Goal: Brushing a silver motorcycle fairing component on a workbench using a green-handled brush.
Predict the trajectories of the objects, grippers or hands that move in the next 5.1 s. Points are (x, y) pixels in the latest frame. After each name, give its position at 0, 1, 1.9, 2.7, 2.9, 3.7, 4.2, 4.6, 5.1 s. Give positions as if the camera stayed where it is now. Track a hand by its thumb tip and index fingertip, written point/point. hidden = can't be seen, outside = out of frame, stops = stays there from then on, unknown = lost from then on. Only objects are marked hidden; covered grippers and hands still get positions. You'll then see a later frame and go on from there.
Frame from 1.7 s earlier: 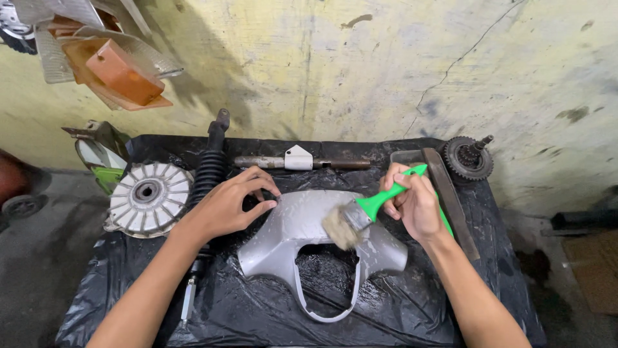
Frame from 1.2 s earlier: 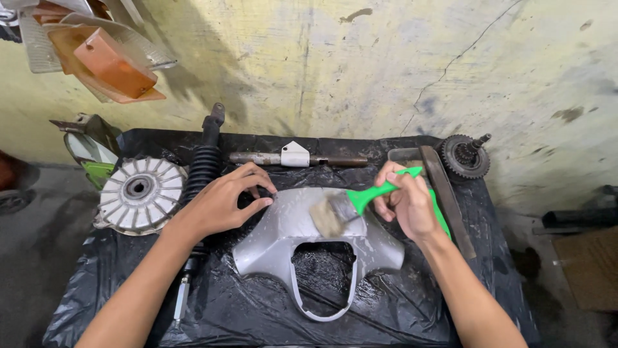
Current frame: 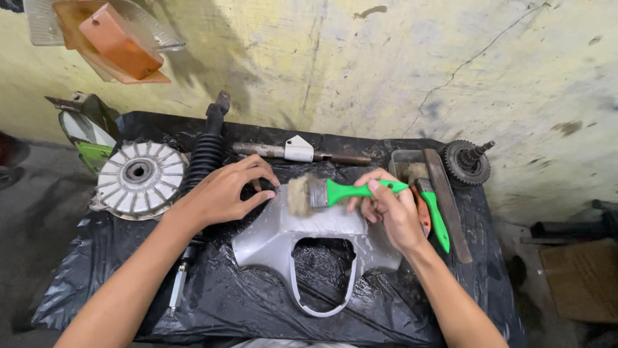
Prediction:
green-handled paintbrush: (344, 192) (346, 192) (355, 181) (363, 180) (364, 195) (370, 186) (368, 173) (376, 174) (381, 197)
right hand: (370, 182)/(356, 184) (374, 184)/(359, 187) (381, 174)/(366, 175) (392, 169)/(375, 172) (393, 171)/(378, 179) (399, 166)/(384, 173) (398, 167)/(382, 168) (407, 165)/(391, 169) (410, 169)/(398, 180)

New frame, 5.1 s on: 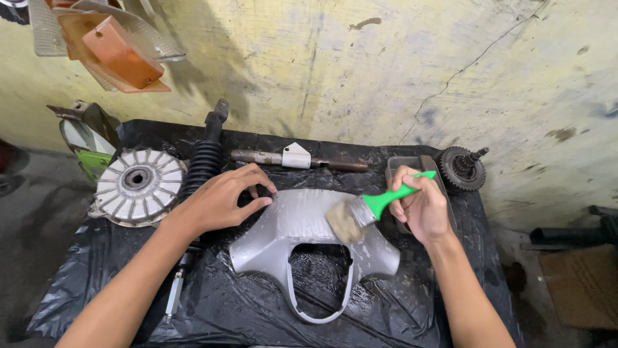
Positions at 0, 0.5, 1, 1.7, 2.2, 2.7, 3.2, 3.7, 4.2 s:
green-handled paintbrush: (378, 203) (392, 202) (395, 188) (412, 205) (411, 196) (416, 208) (424, 221) (417, 202) (425, 223)
right hand: (406, 175)/(395, 186) (421, 174)/(406, 184) (426, 179)/(407, 183) (441, 181)/(427, 190) (441, 177)/(424, 184) (441, 180)/(427, 190) (441, 186)/(433, 199) (442, 182)/(430, 190) (441, 191)/(431, 207)

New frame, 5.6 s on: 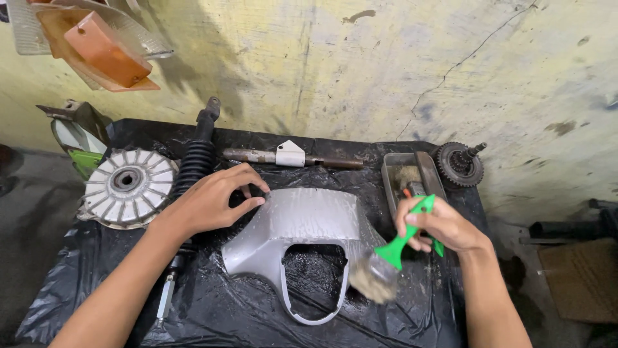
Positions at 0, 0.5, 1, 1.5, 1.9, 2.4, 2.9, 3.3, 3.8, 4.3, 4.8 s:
green-handled paintbrush: (393, 249) (387, 245) (401, 242) (399, 251) (396, 265) (390, 276) (390, 279) (376, 295) (376, 276) (390, 242) (393, 245)
right hand: (407, 218)/(400, 233) (405, 215)/(396, 231) (416, 210)/(407, 226) (408, 220)/(402, 235) (396, 240)/(397, 256) (396, 257)/(394, 274) (396, 261)/(393, 277) (401, 278)/(389, 288) (407, 260)/(392, 259) (418, 219)/(397, 222) (404, 212)/(393, 219)

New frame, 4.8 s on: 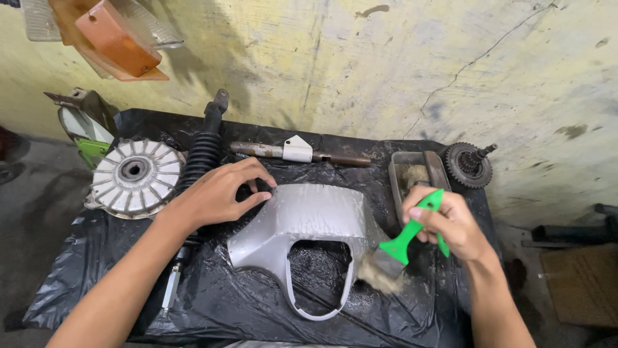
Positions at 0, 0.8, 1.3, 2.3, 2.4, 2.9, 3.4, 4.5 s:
green-handled paintbrush: (400, 244) (435, 207) (441, 176) (328, 192) (342, 189) (413, 187) (313, 176) (337, 201)
right hand: (412, 211)/(400, 218) (468, 182)/(466, 174) (482, 157)/(485, 152) (347, 170)/(350, 166) (359, 163)/(367, 160) (432, 161)/(444, 158) (331, 154)/(335, 151) (361, 185)/(365, 181)

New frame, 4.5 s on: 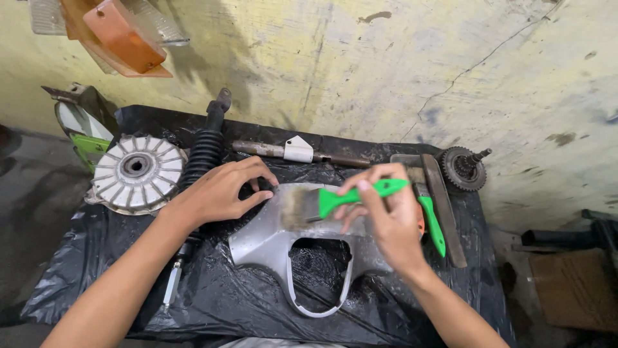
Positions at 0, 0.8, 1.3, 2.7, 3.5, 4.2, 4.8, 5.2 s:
green-handled paintbrush: (340, 199) (418, 209) (297, 213) (429, 189) (346, 169) (410, 195) (430, 223) (431, 252)
left hand: (269, 194)/(272, 187) (269, 193)/(270, 186) (270, 194)/(275, 186) (255, 185)/(273, 186) (261, 183)/(271, 186) (262, 186)/(270, 186) (257, 186)/(272, 186) (257, 186)/(272, 186)
right hand: (363, 183)/(367, 180) (442, 188)/(452, 188) (306, 189)/(311, 188) (445, 164)/(458, 165) (364, 147)/(372, 145) (432, 180)/(442, 178) (460, 210)/(468, 215) (461, 240)/(471, 246)

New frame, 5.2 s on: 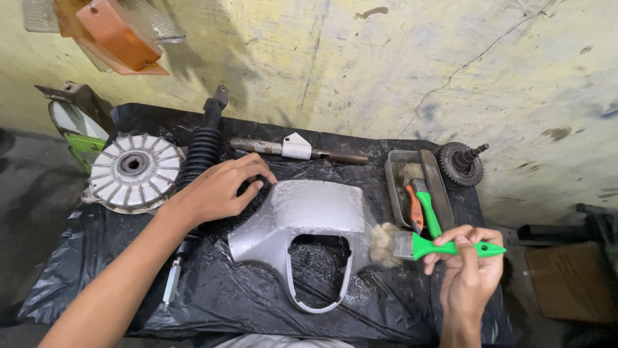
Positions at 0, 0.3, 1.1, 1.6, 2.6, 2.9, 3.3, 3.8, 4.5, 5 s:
green-handled paintbrush: (432, 248) (435, 254) (396, 279) (400, 265) (344, 270) (345, 285) (343, 282) (343, 306) (336, 299) (343, 271)
right hand: (461, 236)/(471, 242) (467, 251)/(482, 258) (424, 267)/(433, 272) (431, 259)/(439, 263) (368, 275)/(376, 277) (366, 291)/(368, 286) (367, 305)/(355, 304) (368, 324)/(360, 319) (361, 317)/(352, 319) (365, 286)/(368, 286)

